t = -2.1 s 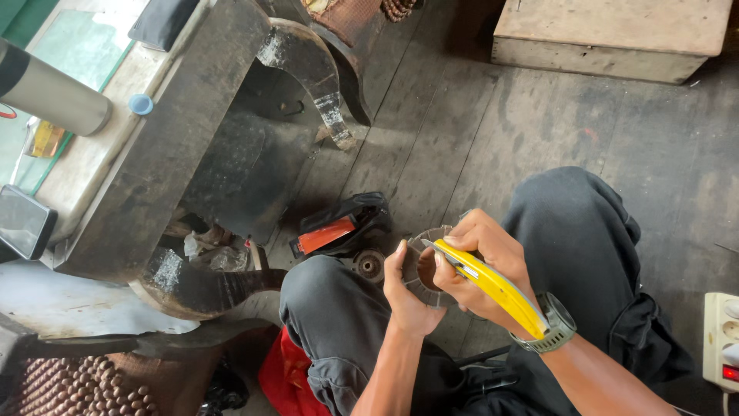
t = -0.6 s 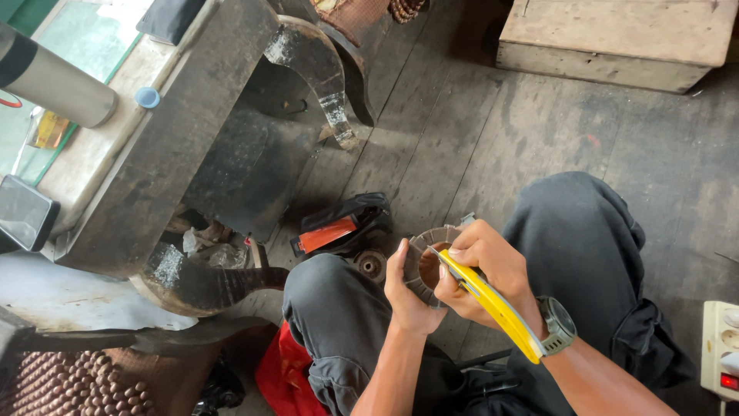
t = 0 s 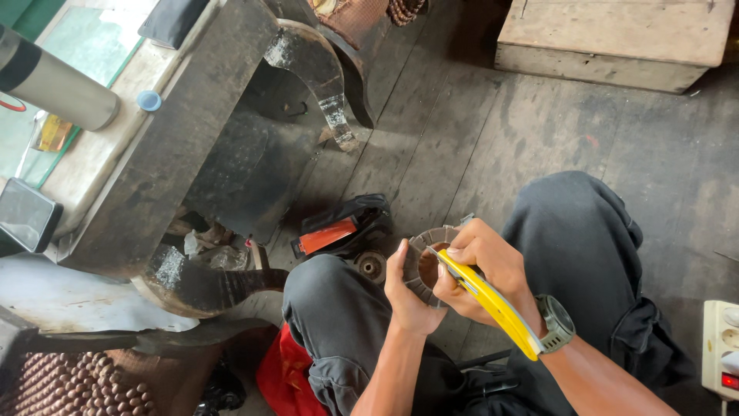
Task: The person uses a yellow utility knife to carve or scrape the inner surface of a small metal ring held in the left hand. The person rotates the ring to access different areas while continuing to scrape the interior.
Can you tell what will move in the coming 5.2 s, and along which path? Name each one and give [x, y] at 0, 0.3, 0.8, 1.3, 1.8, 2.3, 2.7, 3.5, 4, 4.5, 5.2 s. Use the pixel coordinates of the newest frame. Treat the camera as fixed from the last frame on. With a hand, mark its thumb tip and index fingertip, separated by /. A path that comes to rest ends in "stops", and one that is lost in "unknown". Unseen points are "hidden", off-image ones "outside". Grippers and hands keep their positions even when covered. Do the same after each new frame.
yellow utility knife: [488, 296] [488, 297] [478, 303] [474, 302] [484, 294] [490, 300] [490, 301] [490, 295] [490, 296] [485, 296] [488, 314]
left hand: [402, 237]/[449, 239] [398, 238]/[447, 240] [400, 240]/[446, 240] [406, 240]/[445, 243] [410, 240]/[447, 246] [404, 240]/[443, 244] [404, 242]/[447, 243] [408, 240]/[452, 245] [410, 242]/[449, 249] [406, 245]/[456, 239] [401, 253]/[449, 248]

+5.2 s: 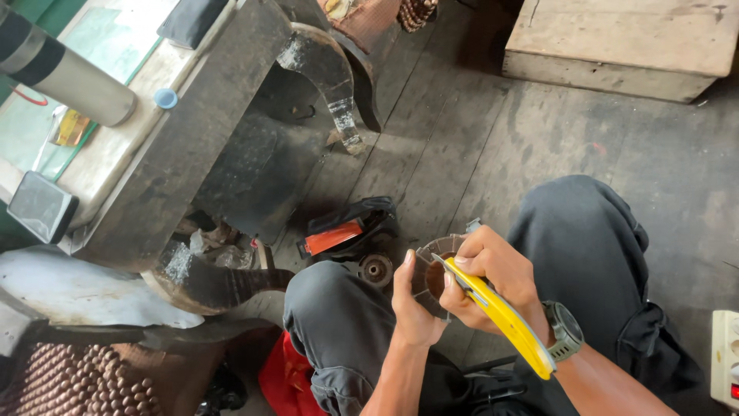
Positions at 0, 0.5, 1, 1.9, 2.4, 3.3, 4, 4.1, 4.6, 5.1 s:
yellow utility knife: [499, 312] [493, 326] [491, 323] [501, 308] [504, 311] [500, 305] [498, 305] [500, 305] [493, 310] [492, 310]
left hand: [410, 252]/[458, 248] [406, 261]/[453, 264] [405, 261]/[446, 269] [415, 250]/[461, 247] [414, 251]/[466, 251] [417, 244]/[465, 257] [416, 252]/[465, 256] [418, 251]/[464, 255] [416, 252]/[468, 245] [415, 252]/[460, 255]
right hand: [448, 270]/[464, 273] [444, 282]/[457, 286] [439, 280]/[465, 292] [449, 267]/[466, 275] [450, 272]/[467, 273] [447, 265]/[462, 267] [449, 263]/[463, 267] [450, 262]/[466, 268] [443, 268]/[459, 270] [442, 267]/[458, 271]

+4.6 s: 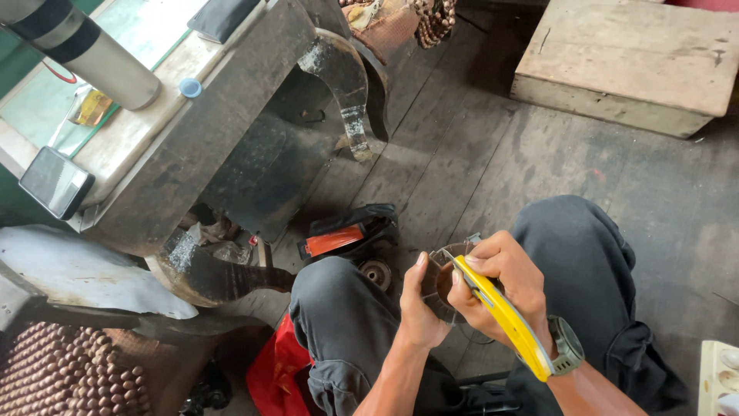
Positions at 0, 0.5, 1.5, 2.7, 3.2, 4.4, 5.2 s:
yellow utility knife: [502, 312] [501, 311] [541, 262] [558, 259] [558, 257] [525, 273] [523, 273]
grooved metal ring: [447, 283] [446, 284] [463, 265] [479, 257] [477, 252] [463, 281] [460, 274]
left hand: [425, 254]/[476, 251] [423, 254]/[468, 260] [419, 251]/[449, 230] [429, 230]/[461, 240] [457, 245]/[470, 239] [440, 257]/[456, 247] [437, 256]/[455, 248]
right hand: [455, 268]/[470, 271] [454, 267]/[470, 272] [492, 230]/[513, 219] [507, 224]/[532, 210] [510, 221]/[537, 208] [476, 257]/[483, 246] [471, 256]/[478, 246]

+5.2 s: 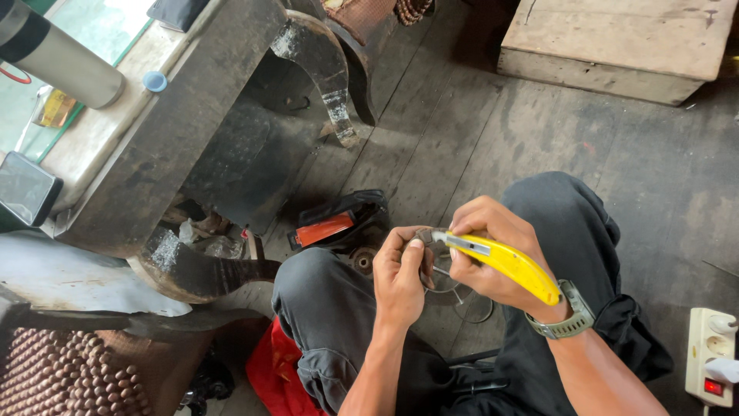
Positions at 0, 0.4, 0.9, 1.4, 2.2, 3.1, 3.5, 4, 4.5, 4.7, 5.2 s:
yellow utility knife: [499, 257] [497, 257] [500, 261] [497, 264] [495, 265] [525, 257] [528, 256] [510, 230] stops
grooved metal ring: [440, 260] [440, 261] [441, 261] [440, 262] [439, 262] [443, 270] [442, 271] [441, 259] [455, 264] [458, 267] [459, 270]
left hand: [416, 243]/[434, 235] [417, 241]/[433, 234] [416, 243]/[432, 235] [416, 243]/[432, 234] [416, 243]/[431, 233] [417, 243]/[436, 242] [415, 249]/[434, 242] [397, 229]/[422, 245] [411, 224]/[425, 214] [442, 237]/[443, 256] [447, 240]/[458, 253]
right hand: [447, 243]/[453, 232] [447, 242]/[453, 232] [448, 245]/[451, 238] [446, 249]/[451, 240] [446, 247]/[448, 238] [473, 233]/[487, 221] [477, 233]/[497, 220] [470, 207]/[482, 197] [473, 209]/[490, 193] [470, 214]/[486, 196] [472, 215]/[485, 196]

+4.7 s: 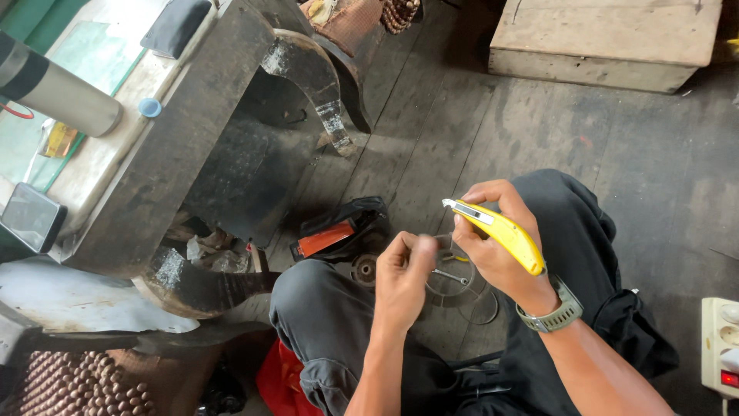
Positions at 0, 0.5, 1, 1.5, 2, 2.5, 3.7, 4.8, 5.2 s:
yellow utility knife: [498, 228] [498, 228] [512, 226] [489, 276] [488, 278] [486, 276] [469, 292] stops
grooved metal ring: [448, 270] [450, 274] [450, 263] [431, 249] [428, 251] stops
left hand: [432, 242]/[433, 260] [436, 244]/[448, 257] [440, 250]/[462, 250] [392, 234]/[426, 221] [379, 233]/[423, 231] [392, 237]/[422, 236] [403, 247]/[418, 250] stops
right hand: [457, 218]/[471, 199] [459, 218]/[471, 199] [473, 200]/[486, 194] [441, 248]/[446, 237] [437, 250]/[452, 230] [437, 239]/[451, 218] [427, 255]/[444, 259] [428, 253]/[446, 259] [426, 248]/[443, 261]

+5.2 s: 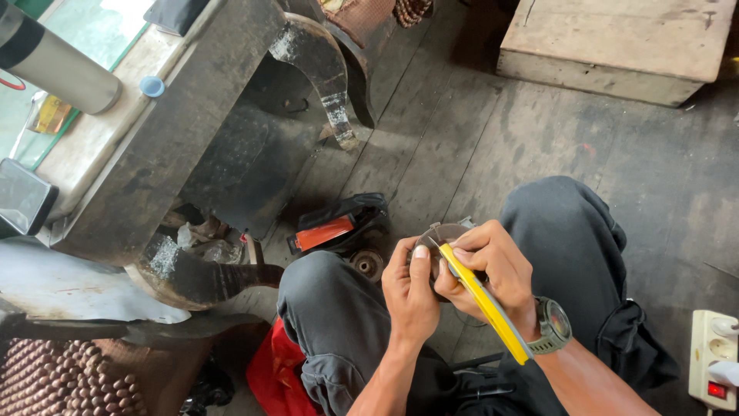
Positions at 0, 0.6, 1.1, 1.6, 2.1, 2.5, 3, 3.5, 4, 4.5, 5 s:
yellow utility knife: [484, 300] [491, 307] [496, 309] [493, 298] [493, 315] [502, 312] [495, 310] [484, 309] [488, 313] [486, 308] [494, 318]
grooved metal ring: [442, 259] [444, 260] [444, 261] [446, 261] [440, 267] [440, 267] [440, 265] [437, 266] [439, 268] [437, 270] [434, 275]
left hand: [420, 249]/[435, 252] [422, 250]/[438, 253] [423, 250]/[437, 253] [424, 253]/[440, 253] [417, 259]/[432, 256] [410, 259]/[430, 255] [412, 258]/[433, 254] [411, 260]/[429, 253] [413, 261]/[433, 256] [415, 262]/[433, 257] [407, 269]/[426, 265]
right hand: [444, 252]/[462, 265] [450, 257]/[472, 268] [450, 260]/[472, 270] [450, 249]/[466, 262] [446, 267]/[467, 276] [451, 267]/[471, 275] [444, 270]/[468, 271] [440, 263]/[460, 271] [445, 262]/[466, 273] [443, 258]/[465, 273] [446, 274]/[468, 283]

